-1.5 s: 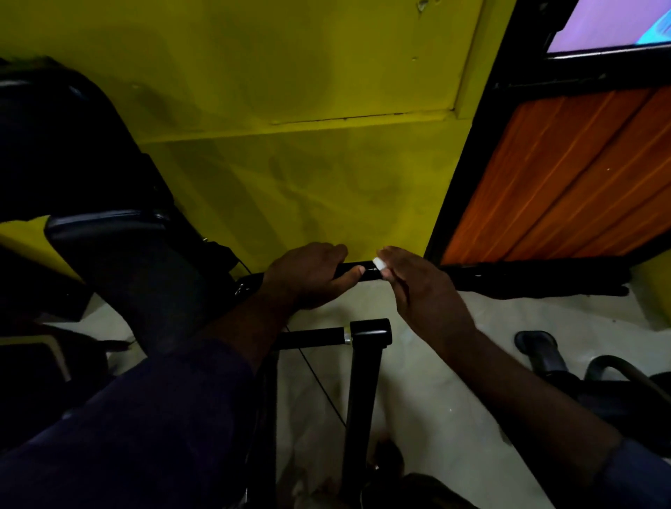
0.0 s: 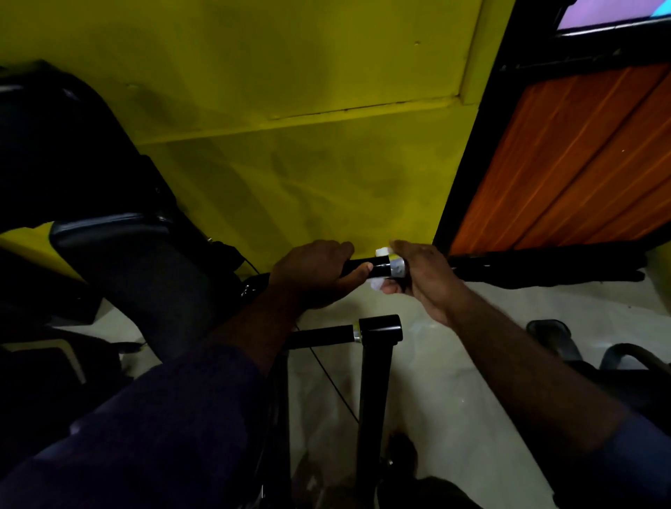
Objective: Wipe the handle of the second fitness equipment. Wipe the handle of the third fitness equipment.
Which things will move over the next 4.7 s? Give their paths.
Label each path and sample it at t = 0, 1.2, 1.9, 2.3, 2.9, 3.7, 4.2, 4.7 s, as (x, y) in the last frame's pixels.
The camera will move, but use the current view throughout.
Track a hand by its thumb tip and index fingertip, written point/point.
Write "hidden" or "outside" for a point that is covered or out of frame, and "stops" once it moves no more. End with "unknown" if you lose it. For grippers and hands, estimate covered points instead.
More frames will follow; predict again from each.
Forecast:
white wipe: (381, 269) (388, 253) (399, 281) (386, 314) (363, 370) hidden hidden hidden
left hand: (366, 265)/(339, 265) (365, 262)/(344, 263) (361, 261)/(343, 261) (354, 282)/(345, 261) (343, 365)/(345, 353) unknown
right hand: (391, 247)/(380, 261) (381, 244)/(377, 250) (412, 284)/(403, 278) (366, 332)/(362, 328) (383, 372)/(376, 370) unknown

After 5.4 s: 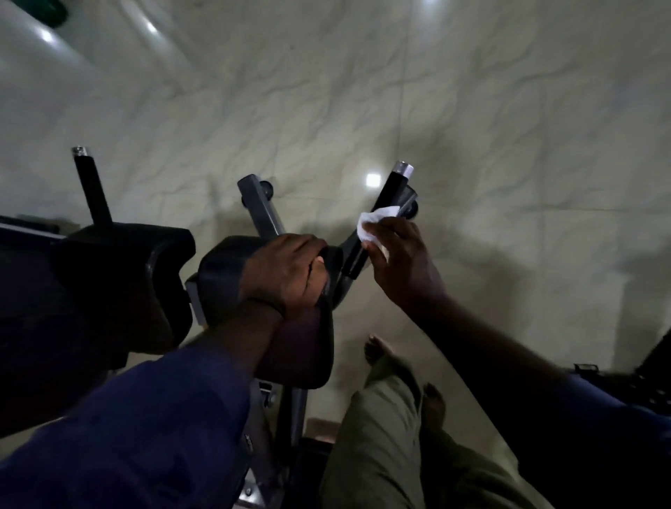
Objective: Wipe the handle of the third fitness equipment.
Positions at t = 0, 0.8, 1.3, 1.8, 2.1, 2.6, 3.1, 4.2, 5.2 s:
white wipe: (374, 224) (362, 236) (375, 198) (399, 153) (361, 231) (393, 165) (390, 165) (408, 195) (359, 273)
right hand: (372, 240)/(369, 223) (375, 231)/(365, 227) (387, 211)/(376, 202) (415, 164)/(402, 157) (392, 231)/(375, 218) (401, 169)/(396, 168) (401, 166)/(387, 171) (407, 177)/(402, 176) (360, 272)/(352, 258)

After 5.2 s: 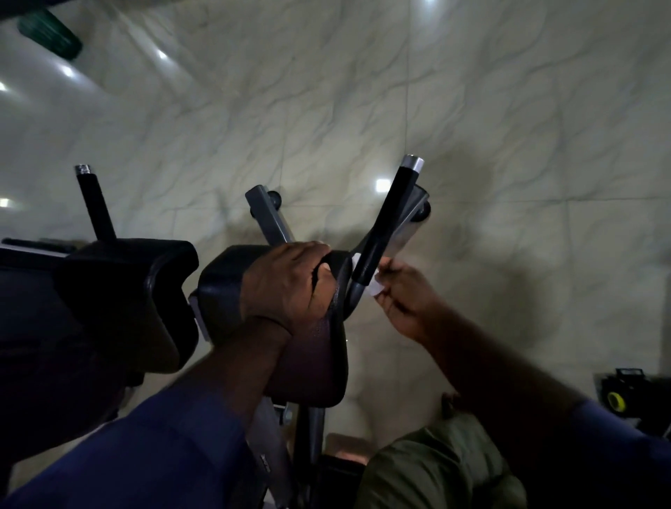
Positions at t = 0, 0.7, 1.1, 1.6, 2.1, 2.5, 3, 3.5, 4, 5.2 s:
white wipe: (370, 279) (394, 289) (375, 244) (358, 268) (356, 268) (357, 255) (356, 240) hidden hidden (386, 266)
right hand: (372, 278)/(362, 263) (401, 288)/(392, 278) (395, 248)/(380, 233) (366, 284)/(359, 285) (365, 268)/(358, 270) (376, 262)/(363, 258) (368, 267)/(369, 268) (389, 216)/(378, 211) (410, 167)/(397, 165) (383, 268)/(383, 257)

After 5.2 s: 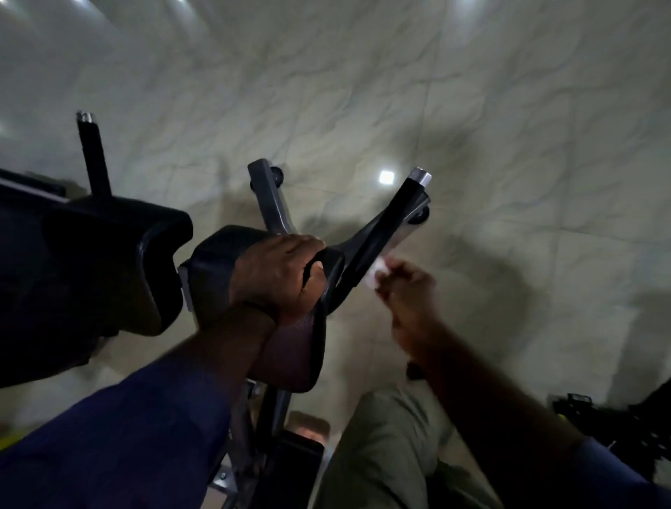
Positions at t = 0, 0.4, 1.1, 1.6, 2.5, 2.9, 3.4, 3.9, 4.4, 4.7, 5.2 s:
white wipe: (376, 272) (433, 190) outside outside (26, 0) (25, 152) (81, 198) (93, 187) (86, 175) (88, 204) (93, 224)
left hand: (314, 263)/(316, 246) (329, 245)/(314, 252) outside outside (91, 76)/(93, 108) (37, 185)/(29, 229) (61, 207)/(41, 247) (62, 208)/(49, 249) (58, 206)/(47, 248) stops
right hand: (374, 273)/(375, 262) (430, 193)/(424, 179) outside outside outside/(15, 11) (16, 147)/(20, 165) (71, 185)/(88, 202) (95, 174)/(96, 189) (77, 161)/(85, 179) (78, 194)/(85, 210) (87, 216)/(88, 220)

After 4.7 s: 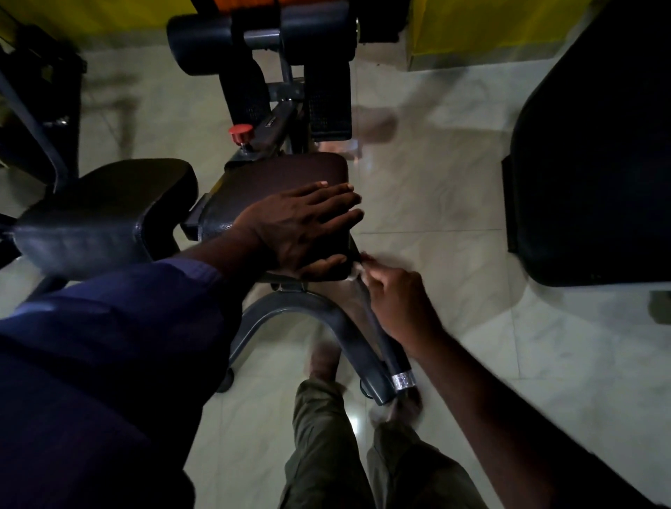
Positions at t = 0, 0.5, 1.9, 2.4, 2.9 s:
white wipe: (358, 272) (360, 251) hidden hidden (369, 268)
right hand: (372, 281)/(365, 264) (373, 259)/(371, 256) unknown

